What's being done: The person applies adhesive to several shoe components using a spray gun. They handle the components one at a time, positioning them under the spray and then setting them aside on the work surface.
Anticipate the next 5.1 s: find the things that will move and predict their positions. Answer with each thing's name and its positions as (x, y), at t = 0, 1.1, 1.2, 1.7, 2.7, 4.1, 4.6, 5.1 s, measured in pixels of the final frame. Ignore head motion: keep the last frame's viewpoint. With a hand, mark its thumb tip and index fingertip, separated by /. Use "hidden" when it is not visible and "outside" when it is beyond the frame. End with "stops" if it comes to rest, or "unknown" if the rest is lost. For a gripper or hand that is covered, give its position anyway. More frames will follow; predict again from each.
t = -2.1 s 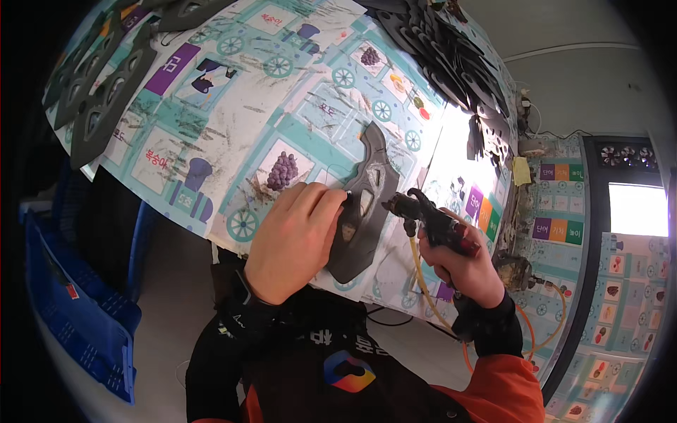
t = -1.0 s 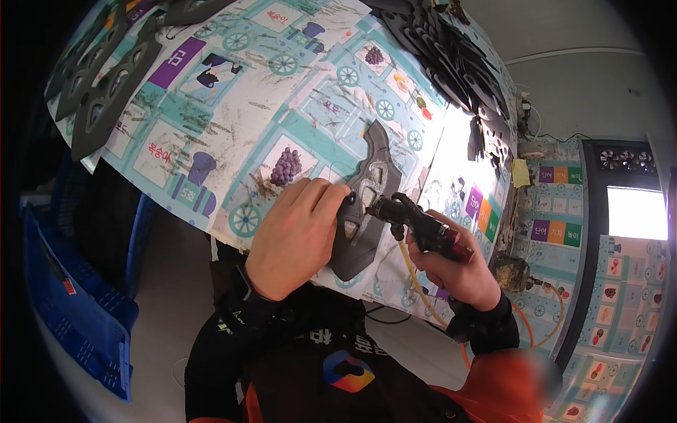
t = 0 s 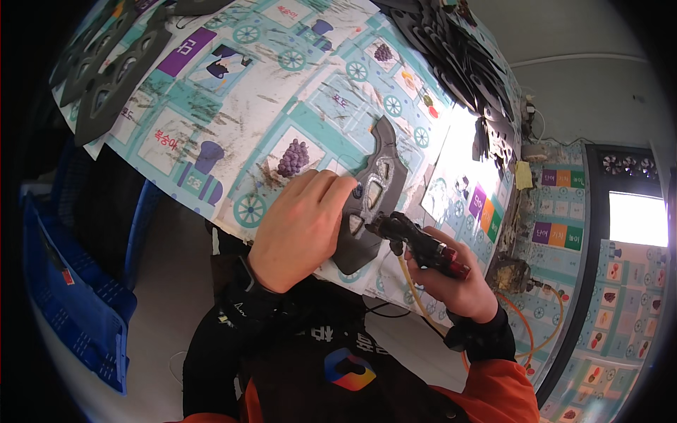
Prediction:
black and red spray gun: (419, 241) (407, 263) (402, 264) (442, 212) (467, 235) stops
left hand: (332, 206)/(350, 183) (328, 202)/(348, 180) (324, 201)/(342, 180) (324, 197)/(323, 177) (330, 196)/(344, 177) unknown
right hand: (416, 272)/(412, 249) (406, 291)/(403, 260) (402, 297)/(397, 268) (433, 237)/(446, 217) (435, 279)/(447, 271) (443, 275)/(457, 267) (440, 273)/(450, 266) (430, 285)/(439, 281)

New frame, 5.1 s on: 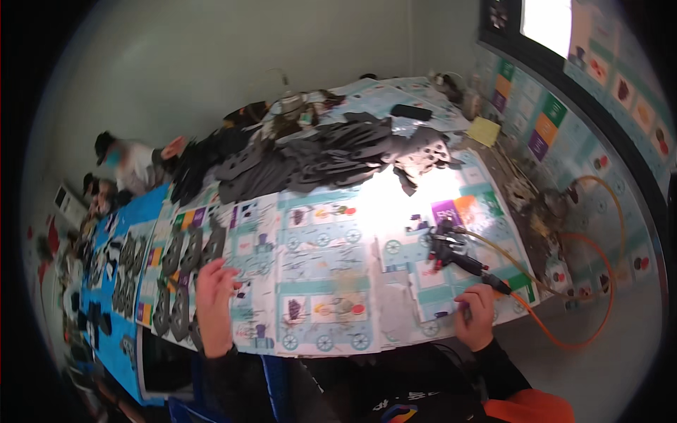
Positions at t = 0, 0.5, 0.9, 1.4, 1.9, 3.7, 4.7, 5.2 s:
black and red spray gun: (450, 252) (450, 252) (450, 252) (450, 252) (450, 252) (399, 297) (400, 301) (403, 291)
gray shoe panel with cutouts: hidden hidden hidden (422, 127) (342, 281) (343, 288) stops
left hand: (228, 277)/(226, 263) (424, 180)/(403, 180) (416, 175)/(410, 172) (415, 125)/(409, 123) (318, 232)/(319, 216) (335, 309)/(328, 297) stops
right hand: (464, 306)/(462, 300) (465, 311)/(465, 304) (462, 312)/(462, 306) (462, 313)/(462, 306) (470, 308)/(468, 301) (389, 317)/(387, 310) (392, 320)/(386, 310) (394, 311)/(390, 300)

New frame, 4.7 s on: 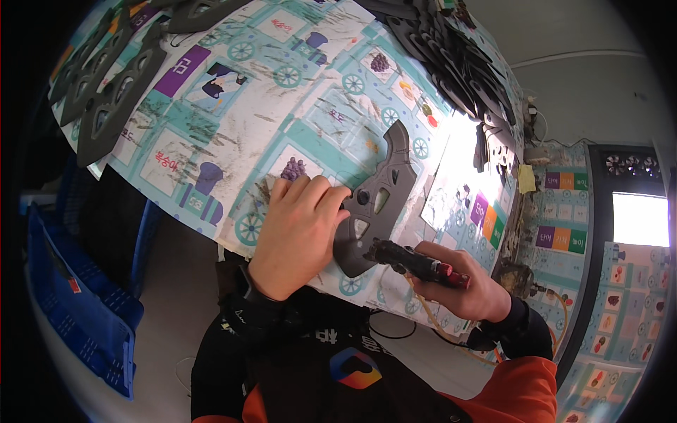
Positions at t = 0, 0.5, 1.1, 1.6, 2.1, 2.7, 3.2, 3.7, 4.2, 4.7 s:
black and red spray gun: (419, 263) (427, 255) (436, 242) (443, 229) (448, 218) (452, 203) (451, 196) (445, 198) (445, 210) (445, 216)
right hand: (417, 289)/(412, 269) (424, 280)/(422, 262) (431, 271)/(433, 232) (437, 256)/(434, 240) (441, 245)/(436, 221) (445, 234)/(438, 207) (444, 222)/(437, 209) (437, 223)/(429, 203) (439, 235)/(434, 225) (440, 241)/(434, 230)

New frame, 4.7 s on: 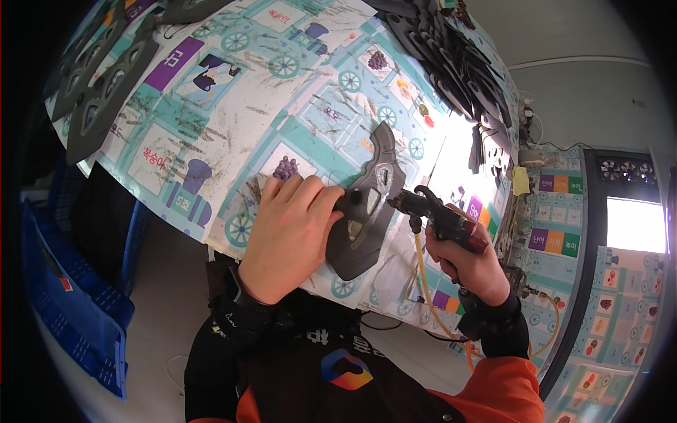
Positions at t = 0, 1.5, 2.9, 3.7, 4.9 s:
black and red spray gun: (440, 218) (425, 244) (410, 255) (414, 265) (466, 249)
gray shoe panel with cutouts: (370, 204) (370, 205) (371, 203) (371, 207) (123, 171)
left hand: (331, 215)/(340, 194) (334, 213)/(341, 194) (333, 208)/(342, 190) (333, 209)/(341, 192) (102, 231)/(96, 207)
right hand: (434, 244)/(429, 233) (418, 273)/(417, 246) (406, 282)/(404, 262) (408, 290)/(407, 272) (446, 261)/(460, 251)

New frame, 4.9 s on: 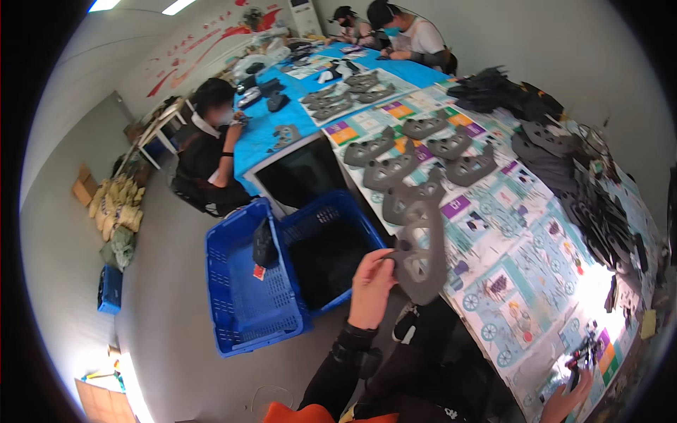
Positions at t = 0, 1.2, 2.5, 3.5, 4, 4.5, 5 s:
black and red spray gun: (585, 357) (585, 357) (585, 357) (583, 362) (590, 353) (555, 351) (545, 352)
gray shoe panel with cutouts: hidden hidden (606, 233) (524, 318) (536, 317) stops
left hand: (390, 264)/(392, 252) (303, 207)/(302, 198) (598, 236)/(594, 234) (500, 323)/(510, 301) (515, 315)/(518, 303) (515, 319)/(515, 308) (515, 321)/(515, 307)
right hand: (568, 378)/(581, 372) (538, 405)/(547, 399) (534, 397)/(545, 393) (571, 384)/(589, 370) (582, 379)/(592, 356) (546, 371)/(544, 361) (541, 370)/(538, 358)

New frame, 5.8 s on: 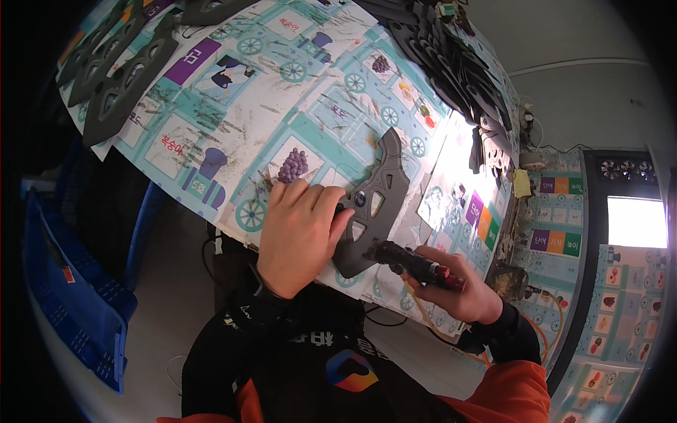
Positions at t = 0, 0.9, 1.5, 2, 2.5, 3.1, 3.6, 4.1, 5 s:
black and red spray gun: (417, 264) (421, 259) (432, 243) (440, 229) (446, 219) (447, 204) (441, 201) (442, 209) (437, 221)
right hand: (418, 292)/(408, 273) (423, 288)/(415, 260) (428, 272)/(426, 237) (432, 260)/(428, 236) (441, 249)/(433, 228) (443, 236)/(434, 217) (438, 233)/(428, 213) (438, 239)/(427, 217) (433, 253)/(425, 228)

